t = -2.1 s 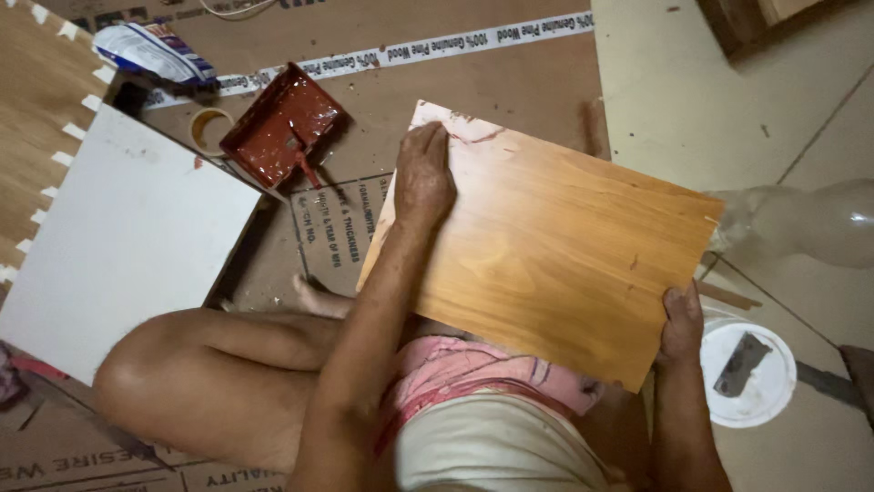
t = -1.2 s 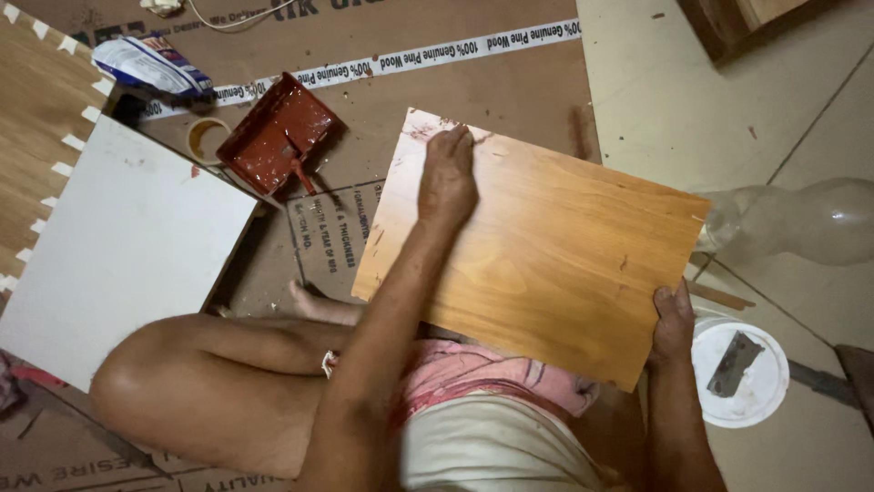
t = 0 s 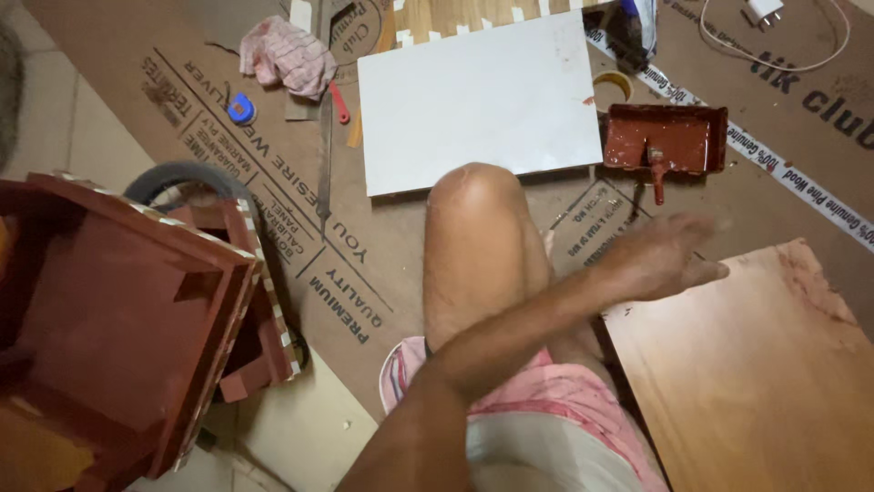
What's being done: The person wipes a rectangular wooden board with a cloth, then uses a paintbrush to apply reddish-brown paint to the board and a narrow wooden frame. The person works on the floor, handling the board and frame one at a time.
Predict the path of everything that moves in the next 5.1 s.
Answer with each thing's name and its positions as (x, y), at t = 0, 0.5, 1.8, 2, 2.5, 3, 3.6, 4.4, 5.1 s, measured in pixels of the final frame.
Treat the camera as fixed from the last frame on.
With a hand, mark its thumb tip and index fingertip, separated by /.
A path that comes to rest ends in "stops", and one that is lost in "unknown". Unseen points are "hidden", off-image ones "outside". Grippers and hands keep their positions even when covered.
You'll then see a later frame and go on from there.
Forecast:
rectangular wooden board: (765, 390) (748, 423) (797, 420) (837, 432) outside outside outside outside outside
pink checked cloth: (288, 57) (288, 57) hidden hidden outside outside outside outside outside
left hand: (704, 261)/(701, 221) (328, 102)/(315, 83) (689, 151)/(695, 111) (807, 280)/(829, 229) outside outside outside outside outside
right hand: (786, 425)/(777, 410) (816, 446)/(805, 440) outside outside outside outside outside outside outside

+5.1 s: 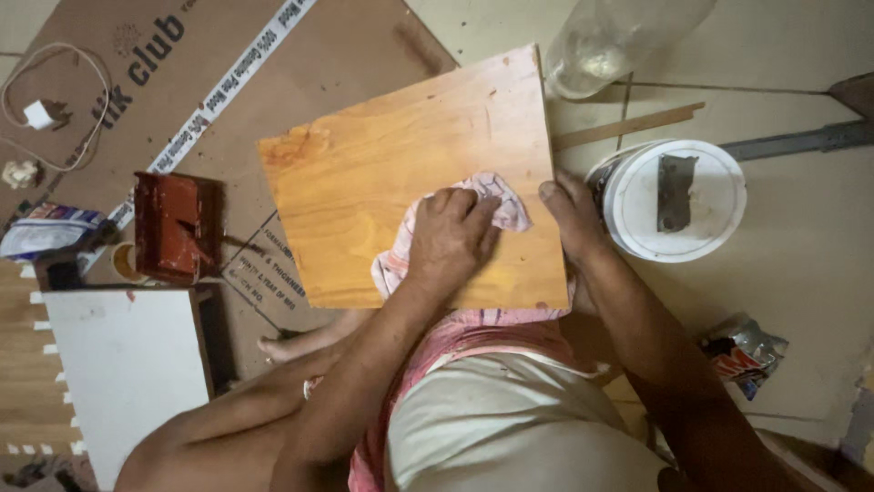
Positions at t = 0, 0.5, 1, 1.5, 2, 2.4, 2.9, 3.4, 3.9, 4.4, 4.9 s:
rectangular wooden board: (421, 190) (421, 192) (416, 184) (410, 203) (415, 203) (414, 203) (412, 203) (426, 217) (431, 218) (431, 199) (424, 208)
pink checked cloth: (448, 225) (438, 228) (447, 198) (444, 222) (428, 143) (448, 152) (435, 148) (374, 165) (327, 211) (296, 166) (275, 180)
left hand: (483, 213)/(484, 185) (474, 202)/(479, 198) (497, 209)/(507, 187) (505, 195)/(510, 184) (475, 111)/(472, 99) (492, 111)/(476, 102) (492, 101)/(475, 101) (395, 128)/(383, 124) (294, 163)/(295, 161) (300, 139)/(302, 147) (284, 137)/(284, 139)
right hand: (544, 185)/(527, 173) (545, 183)/(529, 171) (548, 192)/(532, 185) (540, 185)/(531, 197) (541, 198)/(523, 187) (544, 203)/(529, 189) (542, 204)/(529, 192) (546, 205)/(537, 189) (537, 202)/(525, 197) (543, 196)/(533, 186) (540, 194)/(532, 176)

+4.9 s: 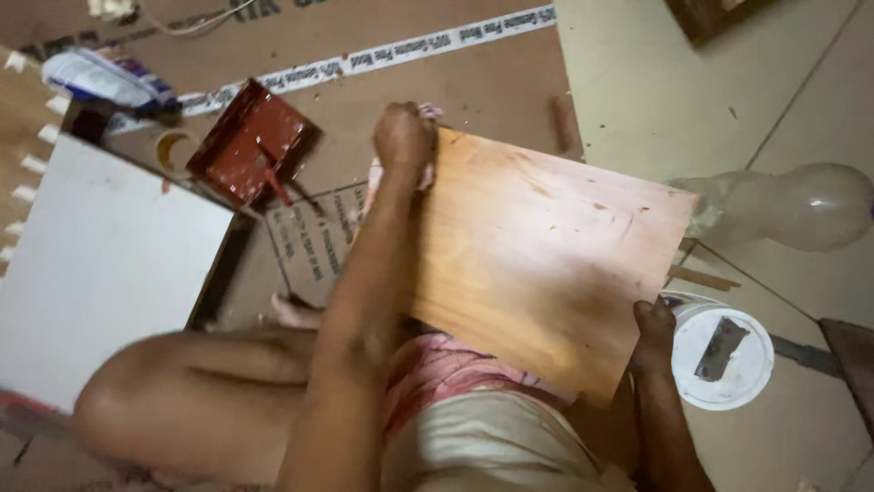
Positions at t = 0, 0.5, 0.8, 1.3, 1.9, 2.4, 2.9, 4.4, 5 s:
pink checked cloth: (407, 153) (438, 186) (422, 153) (405, 141) (424, 157) (445, 168) (397, 180) (395, 162) (432, 210)
left hand: (444, 124)/(439, 125) (464, 134)/(454, 134) (447, 114)/(434, 117) (436, 122)/(428, 121) (463, 139)/(455, 138) (456, 141)/(446, 139) (415, 144)/(408, 145) (426, 136)/(439, 145) (450, 137)/(443, 141)

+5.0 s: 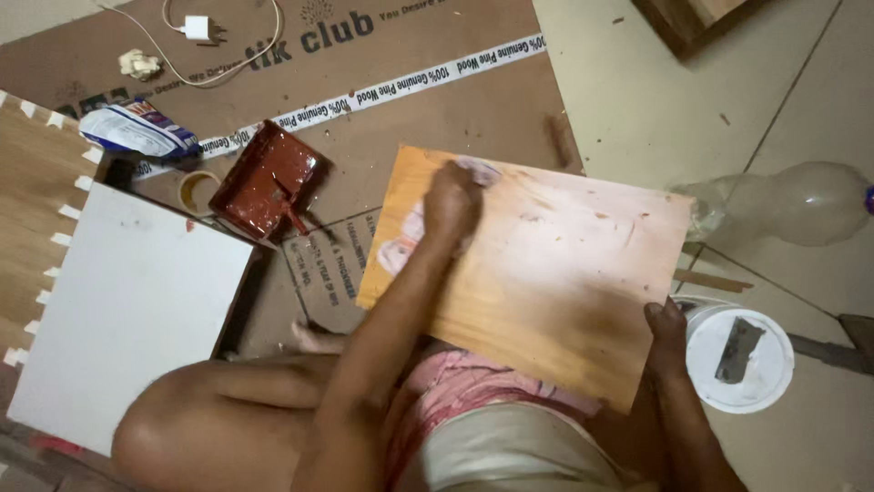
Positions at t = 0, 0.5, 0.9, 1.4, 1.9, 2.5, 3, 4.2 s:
rectangular wooden board: (524, 268) (528, 256) (531, 265) (520, 280) (552, 244) (554, 244) (554, 253) (549, 251)
pink checked cloth: (434, 213) (426, 176) (412, 176) (390, 173) (374, 191) (344, 267) (346, 276) (348, 284)
left hand: (450, 141)/(444, 146) (441, 146)/(439, 149) (428, 142)/(424, 139) (399, 134)/(395, 134) (397, 189)/(407, 177) (379, 252)/(379, 249) (373, 252)/(379, 249) (380, 265)/(385, 257)
right hand: (647, 305)/(637, 284) (652, 306)/(639, 288) (656, 314)/(647, 292) (641, 319)/(635, 310) (669, 299)/(662, 269) (656, 299)/(644, 271) (663, 301)/(649, 269) (662, 298)/(651, 264)

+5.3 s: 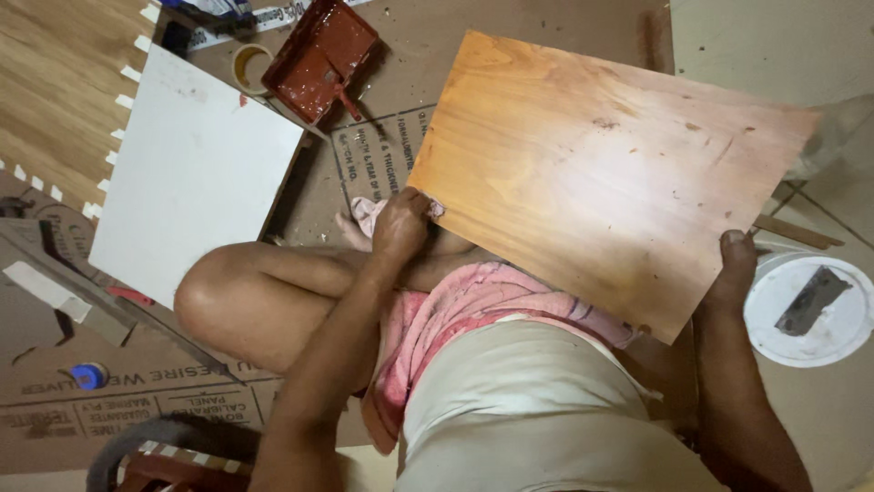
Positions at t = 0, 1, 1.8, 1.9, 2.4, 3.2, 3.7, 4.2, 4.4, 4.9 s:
rectangular wooden board: (605, 178) (572, 195) (560, 181) (572, 170) (584, 160) (571, 153) (577, 149) (576, 157) (583, 158) (572, 157)
pink checked cloth: (389, 215) (512, 164) (618, 232) (621, 196) (587, 237) (570, 250) (558, 248) (559, 252) stops
left hand: (418, 205)/(420, 202) (590, 118)/(585, 119) (713, 247)/(716, 242) (708, 223)/(715, 218) (629, 301)/(644, 295) (610, 318)/(628, 309) (607, 315)/(630, 306) (598, 312)/(625, 304) (599, 309)/(638, 306) (615, 314)/(645, 308)
right hand: (731, 239)/(720, 208) (732, 254)/(696, 225) (712, 236)/(666, 220) (710, 242)/(665, 223) (711, 200)/(673, 182) (696, 189)/(667, 175) stops

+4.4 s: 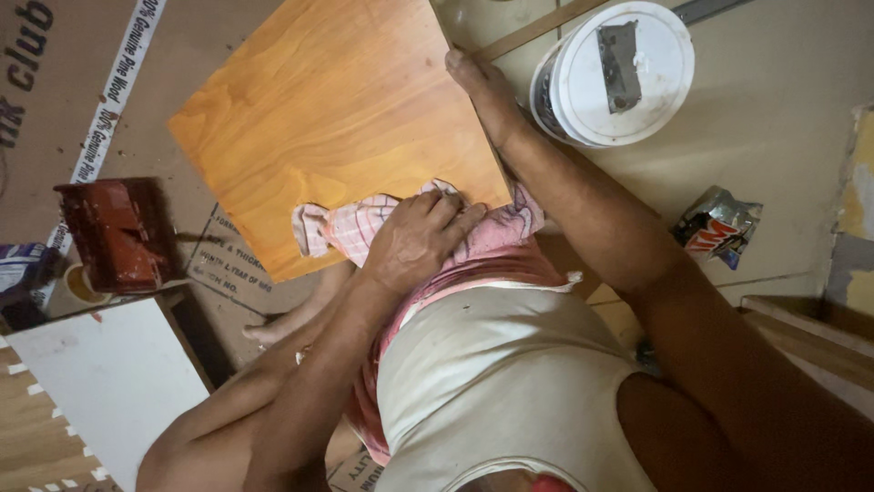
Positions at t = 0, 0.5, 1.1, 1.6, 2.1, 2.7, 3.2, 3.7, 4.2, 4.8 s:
pink checked cloth: (371, 224) (369, 228) (371, 225) (362, 224) (359, 220) (343, 241) (363, 231) stops
left hand: (450, 238)/(478, 206) (461, 232)/(482, 204) (456, 240)/(481, 214) (460, 224)/(474, 196) (460, 219)/(483, 190) (450, 215)/(467, 192) (460, 211)/(473, 188) (472, 204)/(478, 186) (463, 211)/(474, 188) (472, 214)/(482, 193)
right hand: (453, 58)/(435, 65) (454, 62)/(436, 64) (454, 62)/(439, 64) (442, 46)/(428, 43) (445, 38)/(424, 49) (461, 33)/(444, 44) (445, 39)/(423, 45) (441, 43)/(426, 45) (438, 47)/(426, 48) unknown

